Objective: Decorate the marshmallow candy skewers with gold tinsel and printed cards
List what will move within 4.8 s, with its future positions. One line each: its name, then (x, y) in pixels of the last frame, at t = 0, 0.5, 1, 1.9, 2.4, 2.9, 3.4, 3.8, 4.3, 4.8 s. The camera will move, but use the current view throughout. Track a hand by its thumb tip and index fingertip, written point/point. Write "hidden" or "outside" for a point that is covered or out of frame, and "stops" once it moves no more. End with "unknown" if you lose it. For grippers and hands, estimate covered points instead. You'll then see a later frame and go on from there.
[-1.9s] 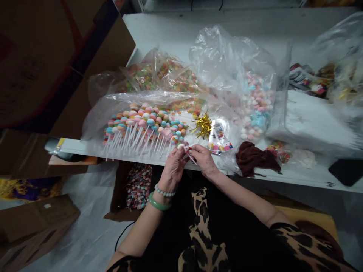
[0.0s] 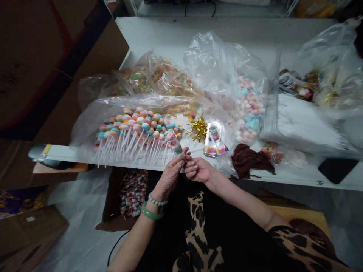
wrapped pastel marshmallow skewer: (175, 144) (186, 141) (165, 142) (183, 140) (182, 141) (195, 173) (192, 191) (183, 189) (172, 187) (143, 186)
gold tinsel twist tie: hidden hidden hidden hidden (180, 153) (179, 178) (177, 175) (176, 172) (174, 168) (151, 178)
left hand: (186, 161)/(189, 160) (185, 158)/(185, 160) (167, 152)/(168, 161) (183, 151)/(181, 159) (180, 150)/(181, 158) (182, 177)/(179, 182) (172, 174)/(176, 176) (174, 173)/(177, 176) (175, 179)/(182, 185) (147, 192)/(141, 193)
right hand: (183, 161)/(187, 162) (178, 146)/(181, 143) (185, 135)/(184, 137) (183, 153)/(176, 151) (183, 154)/(182, 156) unknown

